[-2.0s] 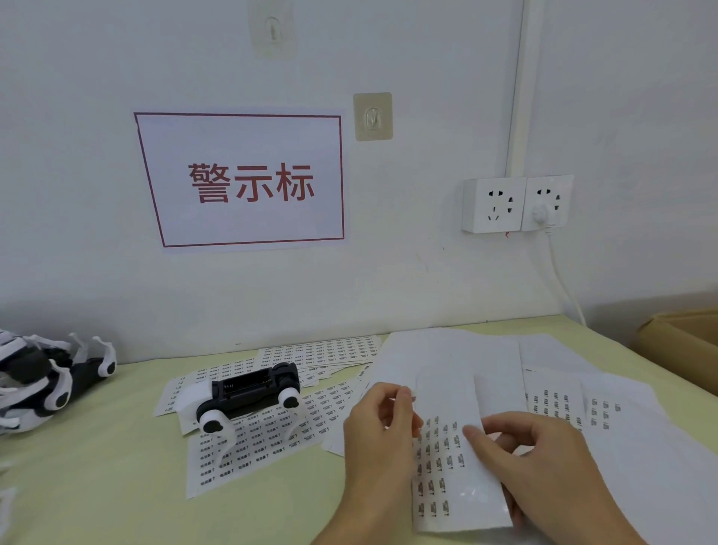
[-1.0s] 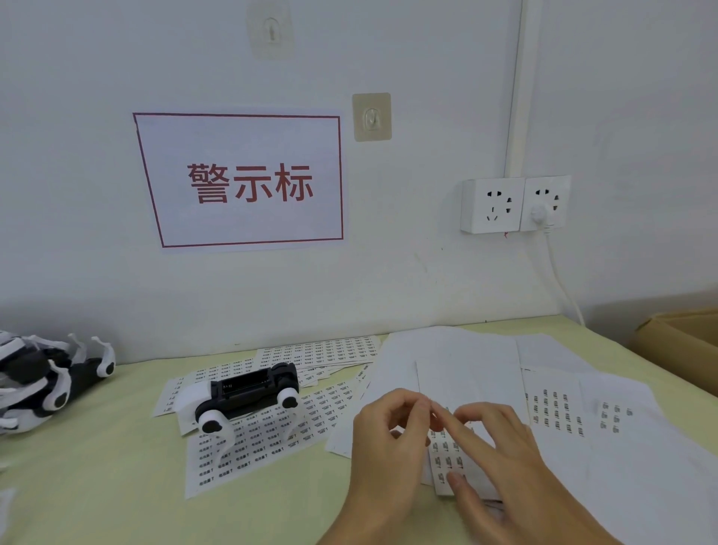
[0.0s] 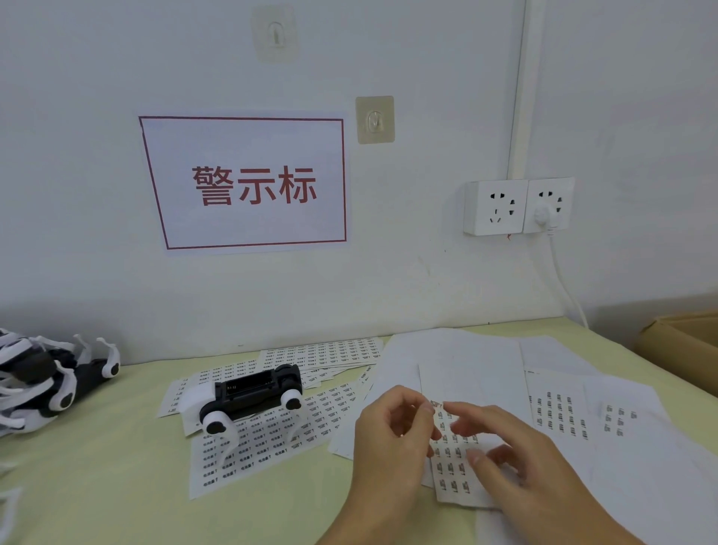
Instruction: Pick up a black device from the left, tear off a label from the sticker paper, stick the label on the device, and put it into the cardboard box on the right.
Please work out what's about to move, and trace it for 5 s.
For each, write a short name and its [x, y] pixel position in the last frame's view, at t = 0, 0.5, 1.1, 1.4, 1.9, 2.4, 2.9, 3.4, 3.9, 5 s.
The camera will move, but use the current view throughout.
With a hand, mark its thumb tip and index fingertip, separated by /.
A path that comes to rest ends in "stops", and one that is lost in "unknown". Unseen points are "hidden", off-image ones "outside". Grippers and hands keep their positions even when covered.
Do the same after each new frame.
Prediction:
black and white robot dog toy: [247, 397] [247, 397] [247, 397] [247, 397] [248, 392] [332, 388] [329, 404] [315, 407] [310, 406] [319, 410]
small warning label: [438, 406] [466, 422] [468, 432] [466, 433] [461, 441] [461, 443] [456, 450] [417, 455] [340, 358] [342, 379]
left hand: [427, 403]/[435, 417] [459, 421]/[470, 429] [386, 369]/[387, 411] [294, 342]/[319, 306] [264, 414]/[267, 382] [352, 377]/[348, 329] [345, 373]/[341, 344] [343, 393]/[348, 346] stops
right hand: [469, 453]/[440, 413] [469, 433]/[466, 440] [467, 441]/[467, 445] [467, 444]/[464, 446] [467, 456]/[459, 458] [464, 453]/[459, 456] [463, 467]/[460, 479] [419, 451]/[424, 459] [337, 350]/[341, 358] [336, 369]/[342, 376]

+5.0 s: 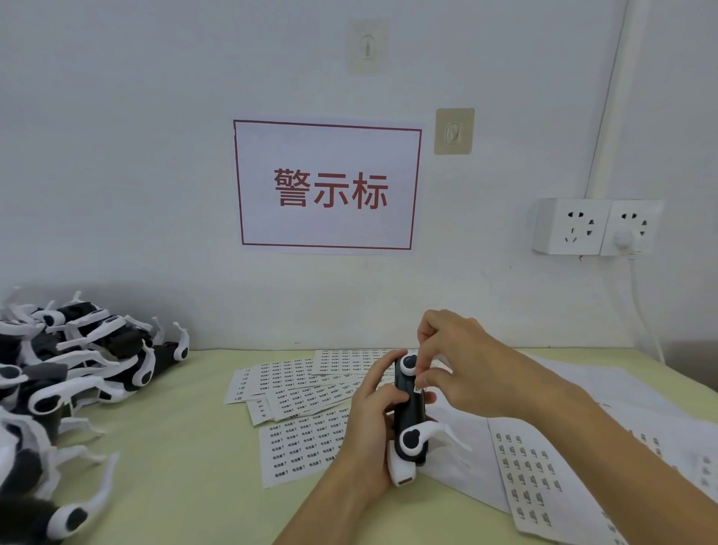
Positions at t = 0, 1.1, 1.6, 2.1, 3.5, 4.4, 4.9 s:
left hand: [408, 405]/[421, 358] [412, 407]/[422, 360] [409, 402]/[418, 356] [417, 400]/[418, 352] [419, 401]/[419, 351] [437, 402]/[418, 348] [436, 403]/[421, 348]

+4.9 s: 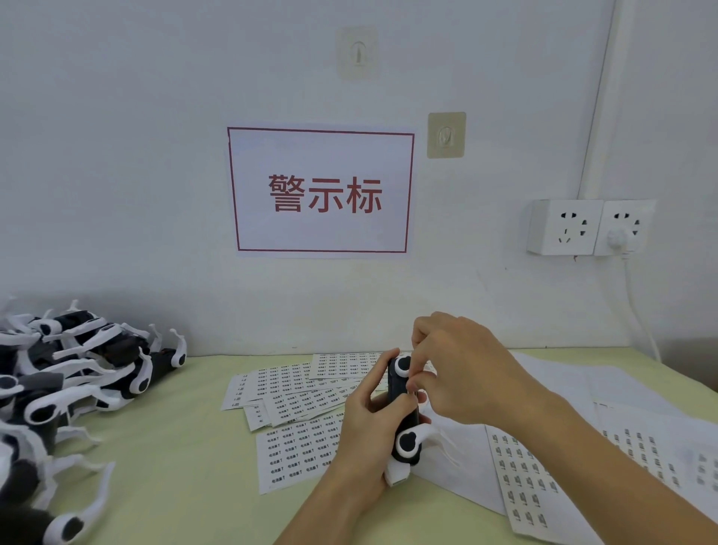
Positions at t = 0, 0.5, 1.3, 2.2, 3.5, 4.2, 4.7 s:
black and white robot dog toy: [404, 417] [404, 416] [398, 414] [395, 411] [377, 329] [435, 360] [557, 352]
small warning label: hidden hidden [400, 380] [396, 383] [389, 324] hidden hidden
left hand: [430, 406]/[415, 351] [423, 401]/[411, 352] [405, 381]/[403, 356] [405, 394]/[402, 353] [336, 326]/[347, 334] [395, 323]/[406, 326] [466, 386]/[488, 382]
right hand: [402, 370]/[404, 378] [404, 367]/[407, 370] [406, 363]/[407, 371] [407, 340]/[389, 363] [420, 330]/[406, 303] [419, 355]/[420, 370] [547, 334]/[568, 358]

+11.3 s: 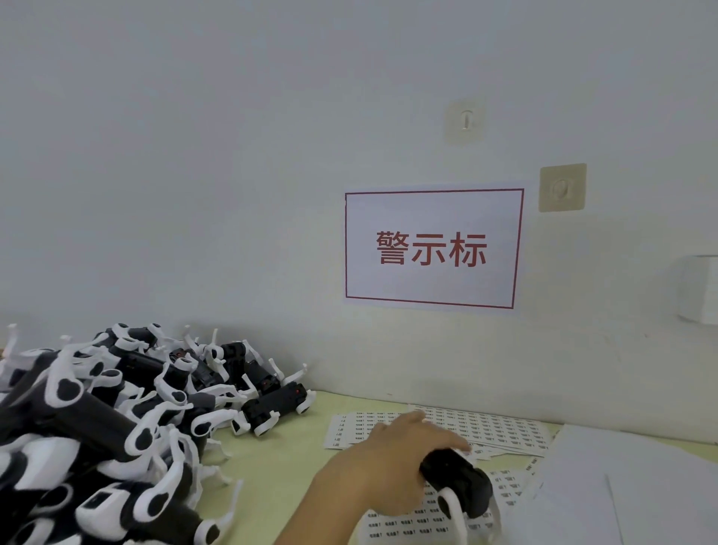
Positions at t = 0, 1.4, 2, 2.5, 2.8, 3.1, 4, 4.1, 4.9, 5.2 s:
narrow sticker sheet: [656, 523] [656, 523] [576, 492] [570, 480] [559, 503] [561, 504] [555, 513] [553, 513] [552, 503] [549, 507]

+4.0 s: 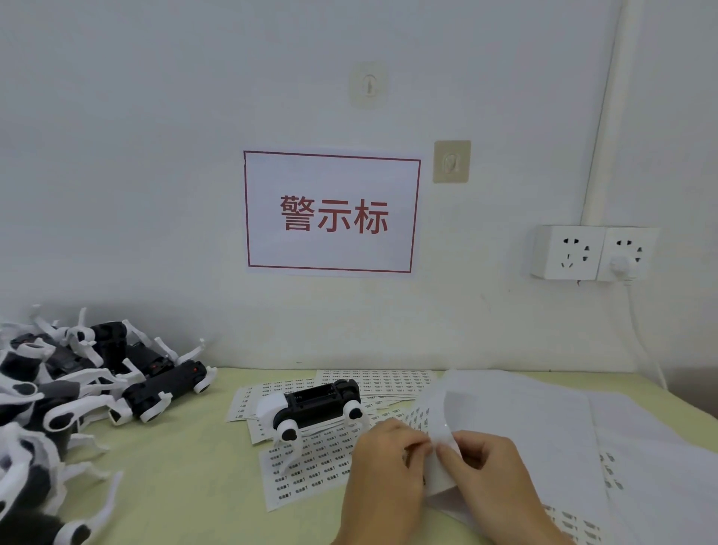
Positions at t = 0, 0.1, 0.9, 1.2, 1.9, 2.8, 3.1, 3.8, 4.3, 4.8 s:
small warning label: hidden hidden hidden [422, 439] [396, 417] [410, 420] [412, 419] [420, 422] [424, 435] [431, 436]
left hand: [427, 436]/[435, 439] [432, 436]/[437, 438] [432, 434]/[432, 434] [418, 434]/[428, 439] [399, 411]/[408, 424] [407, 416]/[418, 427] [406, 416]/[420, 424] [407, 419]/[417, 427] [407, 436]/[428, 438] [407, 427]/[421, 426]
right hand: [433, 436]/[421, 458] [431, 437]/[419, 455] [432, 441]/[418, 458] [432, 450]/[423, 462] [437, 444]/[447, 419] [411, 467]/[397, 416] [422, 465]/[402, 425] [431, 455]/[418, 436] [427, 447]/[425, 445] [434, 445]/[432, 453]

